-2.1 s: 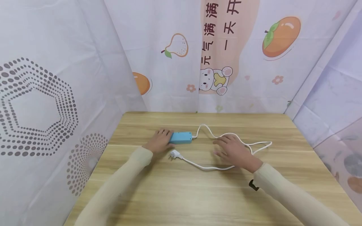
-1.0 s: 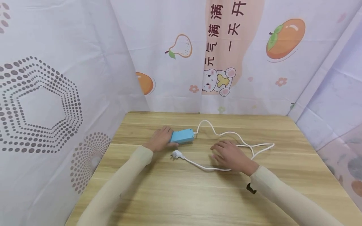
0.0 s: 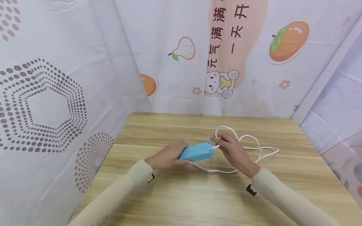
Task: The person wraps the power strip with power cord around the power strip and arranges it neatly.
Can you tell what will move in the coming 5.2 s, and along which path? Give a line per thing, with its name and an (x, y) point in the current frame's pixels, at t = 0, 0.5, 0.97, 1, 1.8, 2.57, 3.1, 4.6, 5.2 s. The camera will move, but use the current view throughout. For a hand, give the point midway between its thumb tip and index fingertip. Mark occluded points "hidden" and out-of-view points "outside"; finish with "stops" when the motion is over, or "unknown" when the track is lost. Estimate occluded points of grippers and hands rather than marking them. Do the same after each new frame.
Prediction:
blue power strip with white cord: (196, 152) (196, 155) (198, 156) (198, 156) (199, 171) (195, 153) (194, 145) (197, 168) (199, 169)
left hand: (190, 157) (192, 160) (194, 164) (195, 163) (195, 174) (192, 157) (191, 149) (195, 168) (196, 172)
right hand: (214, 144) (213, 148) (210, 147) (209, 147) (207, 157) (206, 146) (206, 151) (206, 165) (210, 160)

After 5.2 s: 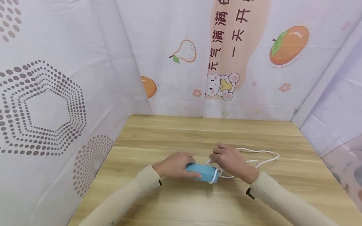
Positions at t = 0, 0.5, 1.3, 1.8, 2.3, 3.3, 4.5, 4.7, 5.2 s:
blue power strip with white cord: (200, 172) (199, 166) (198, 158) (196, 153) (194, 150) (196, 153) (200, 164) (200, 168) (201, 176)
left hand: (196, 175) (195, 169) (193, 162) (190, 157) (189, 154) (193, 154) (197, 165) (197, 170) (199, 179)
right hand: (210, 164) (210, 159) (212, 155) (211, 158) (210, 158) (209, 164) (212, 164) (211, 166) (207, 169)

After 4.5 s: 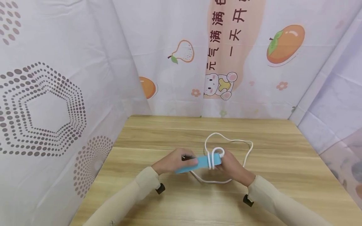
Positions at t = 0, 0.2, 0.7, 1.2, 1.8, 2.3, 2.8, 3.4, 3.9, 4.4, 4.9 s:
blue power strip with white cord: (199, 163) (199, 166) (201, 174) (201, 174) (196, 156) (192, 146) (191, 139) (196, 144) (201, 150) (206, 165) (203, 164)
left hand: (197, 164) (197, 168) (198, 177) (197, 177) (190, 159) (186, 151) (186, 144) (194, 146) (199, 152) (202, 169) (199, 167)
right hand: (211, 162) (210, 165) (207, 167) (208, 164) (209, 153) (208, 151) (210, 151) (210, 155) (222, 147) (216, 143) (214, 144)

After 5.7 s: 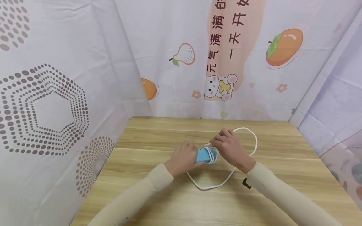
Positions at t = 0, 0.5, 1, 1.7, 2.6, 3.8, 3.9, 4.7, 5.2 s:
blue power strip with white cord: (203, 154) (200, 146) (198, 140) (190, 132) (202, 152) (202, 167) (201, 165) (199, 147) (197, 145)
left hand: (197, 160) (196, 152) (193, 146) (187, 136) (200, 155) (197, 173) (197, 172) (196, 154) (194, 150)
right hand: (211, 145) (210, 143) (211, 145) (214, 151) (222, 147) (215, 148) (215, 148) (211, 148) (210, 150)

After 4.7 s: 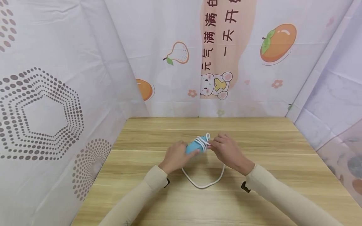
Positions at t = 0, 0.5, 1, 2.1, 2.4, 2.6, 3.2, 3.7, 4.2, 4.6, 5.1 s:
blue power strip with white cord: (195, 146) (194, 144) (195, 148) (195, 141) (195, 143) (195, 143) (199, 154) (203, 172) (201, 172) (199, 161) (191, 149)
left hand: (193, 153) (191, 149) (192, 151) (194, 144) (194, 143) (195, 144) (198, 157) (200, 177) (195, 176) (194, 166) (188, 155)
right hand: (207, 147) (206, 148) (205, 149) (206, 151) (206, 153) (208, 154) (214, 154) (210, 158) (209, 157) (206, 153) (205, 151)

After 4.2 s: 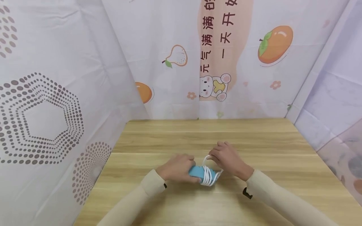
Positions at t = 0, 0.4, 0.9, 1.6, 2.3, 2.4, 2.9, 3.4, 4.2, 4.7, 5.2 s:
blue power strip with white cord: (200, 174) (198, 163) (191, 151) (191, 143) (192, 142) (192, 142) (194, 144) (195, 146) (200, 165) (202, 175) (199, 162)
left hand: (195, 178) (194, 168) (187, 157) (188, 149) (189, 148) (189, 148) (192, 149) (195, 147) (200, 167) (197, 179) (195, 167)

